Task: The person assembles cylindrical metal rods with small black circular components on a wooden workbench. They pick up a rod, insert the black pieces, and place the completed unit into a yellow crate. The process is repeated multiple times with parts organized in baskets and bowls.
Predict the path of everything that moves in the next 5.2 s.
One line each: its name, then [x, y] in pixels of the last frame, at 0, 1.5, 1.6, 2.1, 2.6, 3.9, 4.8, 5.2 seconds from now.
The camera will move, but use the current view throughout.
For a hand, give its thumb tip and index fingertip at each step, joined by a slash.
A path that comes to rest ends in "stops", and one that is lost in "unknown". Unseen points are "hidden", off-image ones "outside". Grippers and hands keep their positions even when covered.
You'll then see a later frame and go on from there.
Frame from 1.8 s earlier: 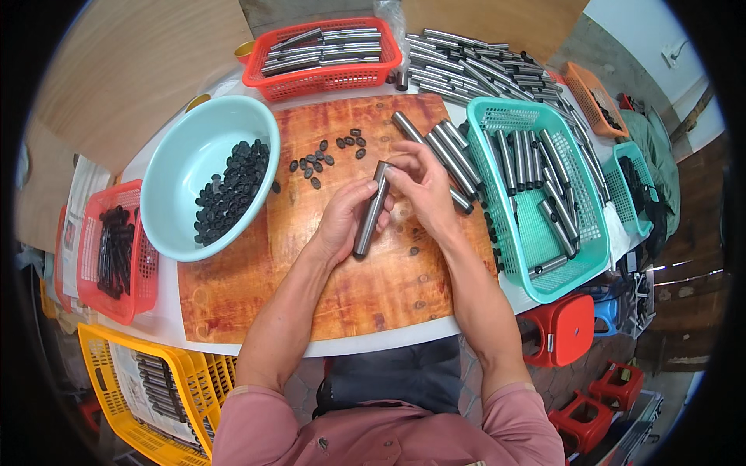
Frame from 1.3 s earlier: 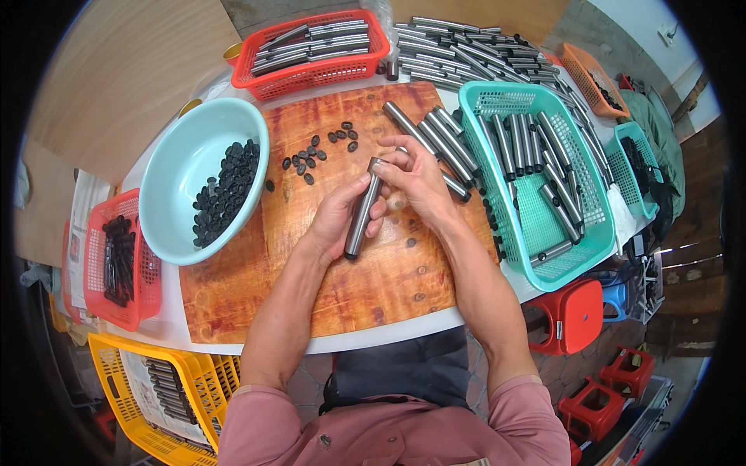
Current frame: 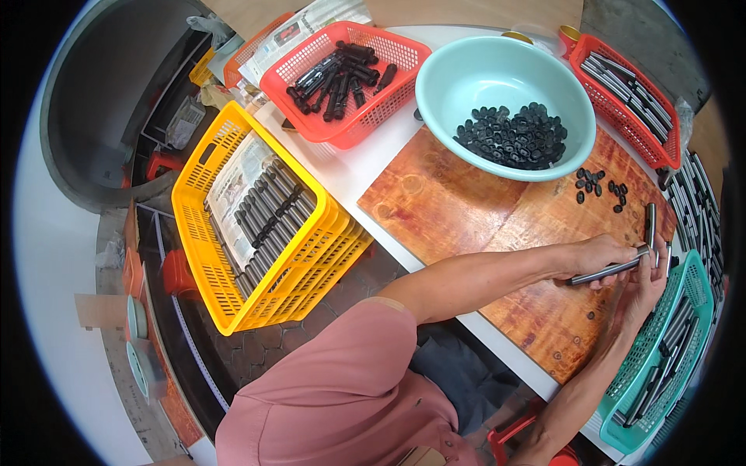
metal rod with black end: [608, 269] [588, 239] [581, 240] [574, 244] [576, 246] [568, 243] [580, 234] [580, 215]
left hand: [637, 248]/[618, 279] [573, 244]/[588, 229] [567, 244]/[583, 229] [566, 249]/[581, 237] [570, 253]/[580, 239] [575, 259]/[579, 246] [576, 237]/[578, 223] [599, 191]/[598, 210]
right hand: [644, 254]/[655, 236] [610, 240]/[609, 226] [602, 244]/[601, 230] [593, 252]/[596, 236] [590, 256]/[594, 238] [597, 209]/[604, 209] [629, 215]/[621, 219] [629, 222]/[618, 225]

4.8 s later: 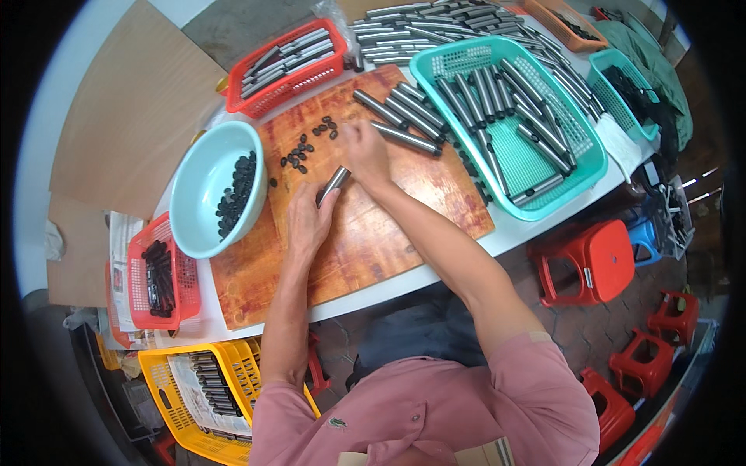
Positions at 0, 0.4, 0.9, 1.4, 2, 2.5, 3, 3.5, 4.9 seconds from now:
metal rod with black end: [332, 185] [312, 182] [320, 187] [333, 185] [338, 187] [337, 183] [340, 186] [341, 196] [335, 192]
left hand: [331, 191]/[325, 183] [299, 158]/[322, 160] [306, 160]/[331, 166] [329, 163]/[343, 161] [340, 176]/[345, 160] [338, 192]/[336, 170] [339, 196]/[336, 184] [349, 198]/[345, 185] [341, 193]/[333, 187]
right hand: [340, 131]/[346, 136] [344, 133]/[348, 142] [339, 139]/[344, 147] [345, 138]/[347, 150] [341, 144]/[344, 144] [355, 167]/[352, 161] [358, 176]/[352, 170] [331, 155]/[343, 152] [327, 140]/[336, 136]

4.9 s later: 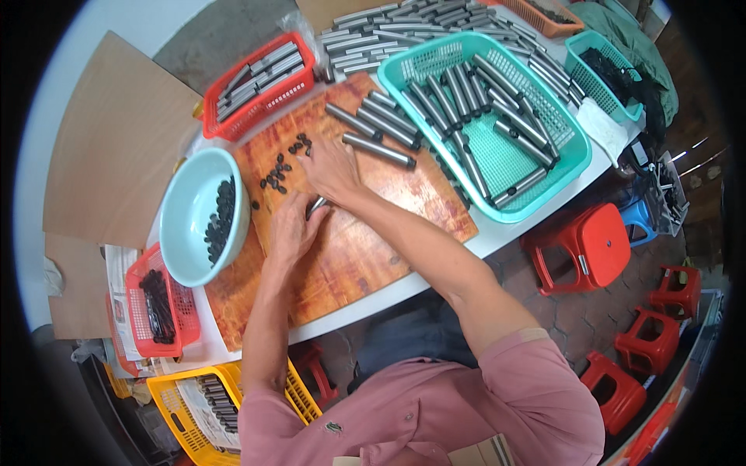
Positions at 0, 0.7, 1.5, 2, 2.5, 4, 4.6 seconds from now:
metal rod with black end: [317, 205] [304, 189] [298, 200] [296, 197] [295, 198] [301, 198] [303, 200]
left hand: [323, 206]/[314, 201] [294, 175]/[300, 170] [280, 177]/[306, 176] [275, 175]/[302, 170] [274, 176]/[301, 169] [283, 174]/[304, 170] [284, 175]/[305, 174]
right hand: [305, 154]/[314, 149] [307, 175]/[309, 174] [314, 163]/[317, 167] [315, 164]/[320, 170] [314, 166]/[320, 172] [318, 168]/[310, 160] [317, 171]/[312, 167]

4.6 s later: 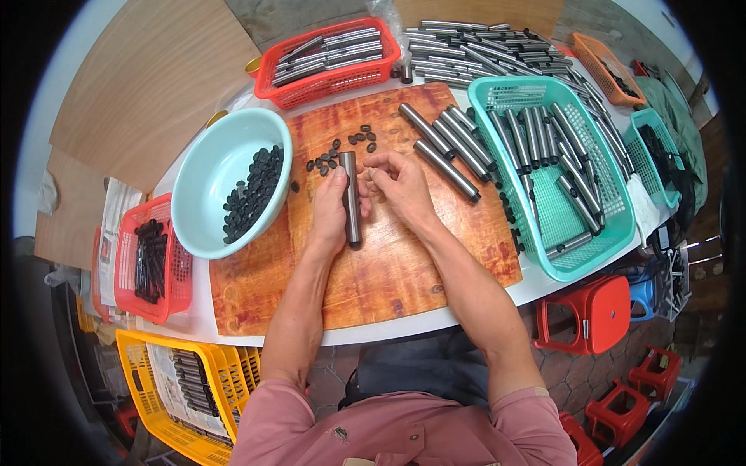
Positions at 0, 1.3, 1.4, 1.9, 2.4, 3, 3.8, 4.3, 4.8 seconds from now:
metal rod with black end: [351, 199] [182, 414] [202, 414] [213, 413] [215, 412] [212, 408] hidden hidden hidden
metal rod with black end: [448, 170] [448, 170] [448, 170] [448, 170] [448, 170] [448, 170] [448, 170] [455, 179] [417, 176]
left hand: [338, 166]/[360, 171] [172, 405]/[175, 404] [190, 409]/[194, 410] [205, 407]/[209, 409] [207, 409]/[212, 414] [208, 408]/[212, 414] [186, 424]/[187, 426] [248, 287]/[247, 275] [373, 173]/[376, 170]
right hand: [374, 171]/[367, 165] [396, 156]/[391, 151] [399, 155]/[396, 151] [400, 154]/[397, 151] [400, 156]/[396, 152] [397, 159]/[393, 154] [380, 171]/[379, 167] [406, 163]/[405, 156] [417, 178]/[427, 167]

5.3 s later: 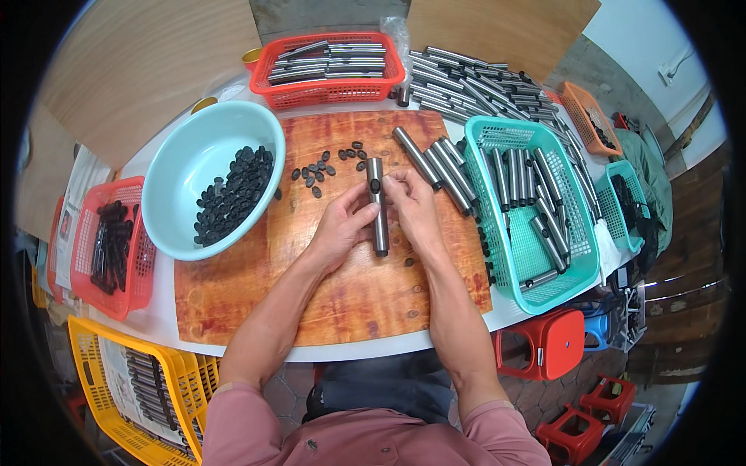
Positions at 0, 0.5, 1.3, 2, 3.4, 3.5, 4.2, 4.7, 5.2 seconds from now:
thin metal pick tool: hidden hidden hidden hidden [456, 251] [457, 253] [418, 176] [405, 194] [403, 195]
left hand: [379, 202]/[382, 183] [378, 206]/[380, 188] [360, 186]/[373, 190] [360, 187]/[370, 190] [368, 200]/[383, 189] [370, 200]/[384, 190] [359, 187]/[370, 180] [366, 192]/[378, 183] [366, 190]/[377, 182]
right hand: [384, 181]/[385, 183] [390, 181]/[386, 183] [442, 202]/[442, 198] [458, 241]/[468, 229] [470, 257]/[472, 249] [470, 263]/[472, 253] [418, 173]/[415, 168] [397, 196]/[398, 186] [396, 195]/[398, 187]

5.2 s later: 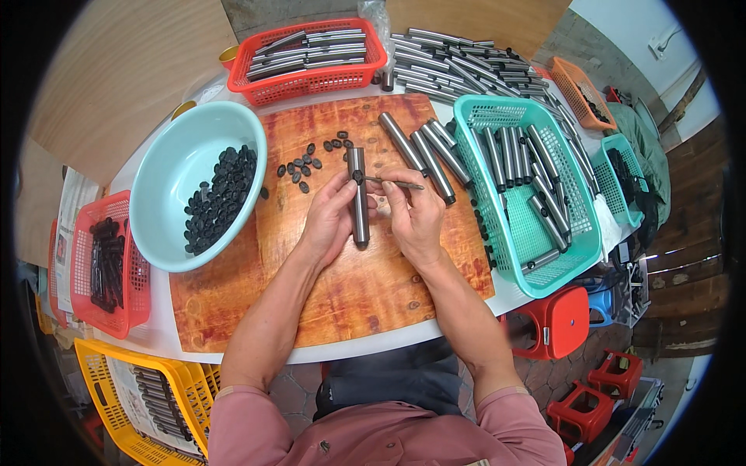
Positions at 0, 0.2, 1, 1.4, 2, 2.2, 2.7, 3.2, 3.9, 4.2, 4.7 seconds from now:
metal rod with black end: [359, 198] [358, 198] [356, 196] [349, 191] [333, 196] [325, 189] [322, 186] [315, 187] [329, 190] [334, 190] [345, 196]
thin metal pick tool: [394, 183] [395, 183] [399, 176] hidden hidden hidden hidden [416, 209] hidden hidden hidden
small black oval button: [349, 156] [349, 156] [349, 156] [349, 156] [349, 156] [349, 156] [355, 157] [356, 168] [359, 184] [362, 183] [346, 177]
left hand: [355, 180]/[366, 171] [356, 177]/[368, 167] [354, 177]/[367, 169] [354, 177]/[358, 162] [363, 187]/[346, 212] [357, 184]/[342, 202] [302, 161]/[325, 158] [296, 161]/[319, 157] [315, 170]/[331, 162] [320, 172]/[336, 165] [336, 178]/[346, 165]
right hand: [387, 183]/[388, 175] [390, 180]/[386, 176] [406, 168]/[394, 173] [419, 197]/[430, 192] [403, 184]/[408, 181] [399, 183]/[404, 181] [359, 164]/[361, 151] [347, 179]/[348, 176] [362, 188]/[370, 178] [365, 186]/[372, 174] [354, 187]/[356, 170]

